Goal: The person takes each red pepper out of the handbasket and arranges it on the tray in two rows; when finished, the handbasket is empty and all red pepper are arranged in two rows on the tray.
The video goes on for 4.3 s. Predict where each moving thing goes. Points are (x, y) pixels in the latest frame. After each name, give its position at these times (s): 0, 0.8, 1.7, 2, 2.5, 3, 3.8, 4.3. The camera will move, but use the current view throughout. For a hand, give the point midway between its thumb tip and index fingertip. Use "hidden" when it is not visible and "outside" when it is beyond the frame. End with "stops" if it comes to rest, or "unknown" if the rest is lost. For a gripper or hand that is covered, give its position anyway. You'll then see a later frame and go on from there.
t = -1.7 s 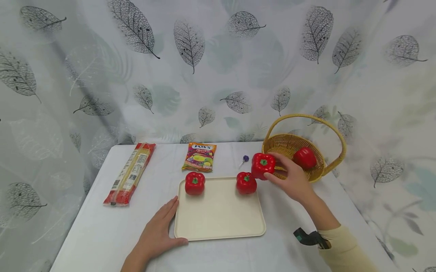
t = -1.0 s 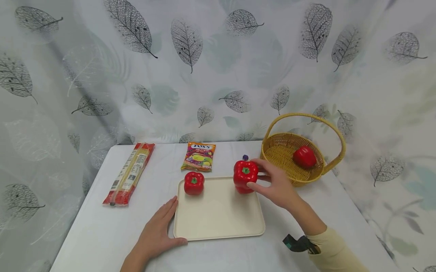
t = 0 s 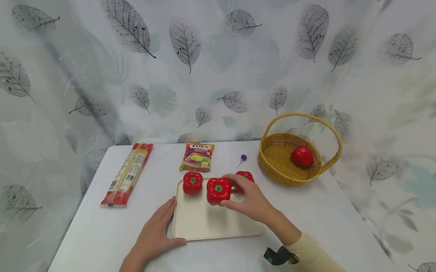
red bell pepper: (219, 191) (198, 203) (191, 217) stops
right hand: (222, 190) (203, 202) (194, 216) (194, 217) (194, 217) (195, 216) (205, 207) (214, 200)

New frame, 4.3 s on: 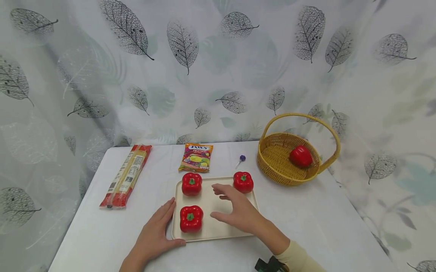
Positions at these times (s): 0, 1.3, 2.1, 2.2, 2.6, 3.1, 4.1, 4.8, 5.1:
right hand: (213, 200) (241, 178) (256, 165) (258, 164) (265, 158) (275, 149) (290, 145) (295, 146) (296, 148)

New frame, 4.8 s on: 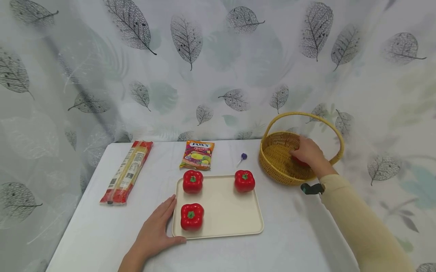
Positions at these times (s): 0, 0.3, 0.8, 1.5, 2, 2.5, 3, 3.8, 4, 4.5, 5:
red bell pepper: (299, 160) (298, 158) (295, 159) (291, 156) (290, 154) (289, 153) (286, 153) (286, 154) (286, 155) (284, 159) (276, 164)
right hand: (297, 145) (299, 147) (295, 154) (292, 152) (291, 151) (291, 150) (288, 150) (289, 152) (289, 153) (287, 156) (279, 162)

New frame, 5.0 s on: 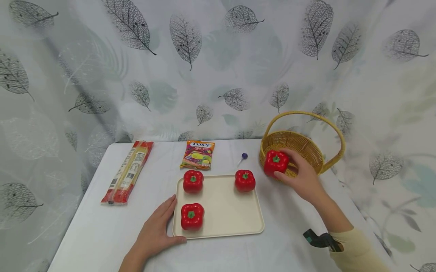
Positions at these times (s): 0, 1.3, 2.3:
red bell pepper: (276, 163) (263, 188) (252, 205)
right hand: (279, 162) (266, 189) (255, 205)

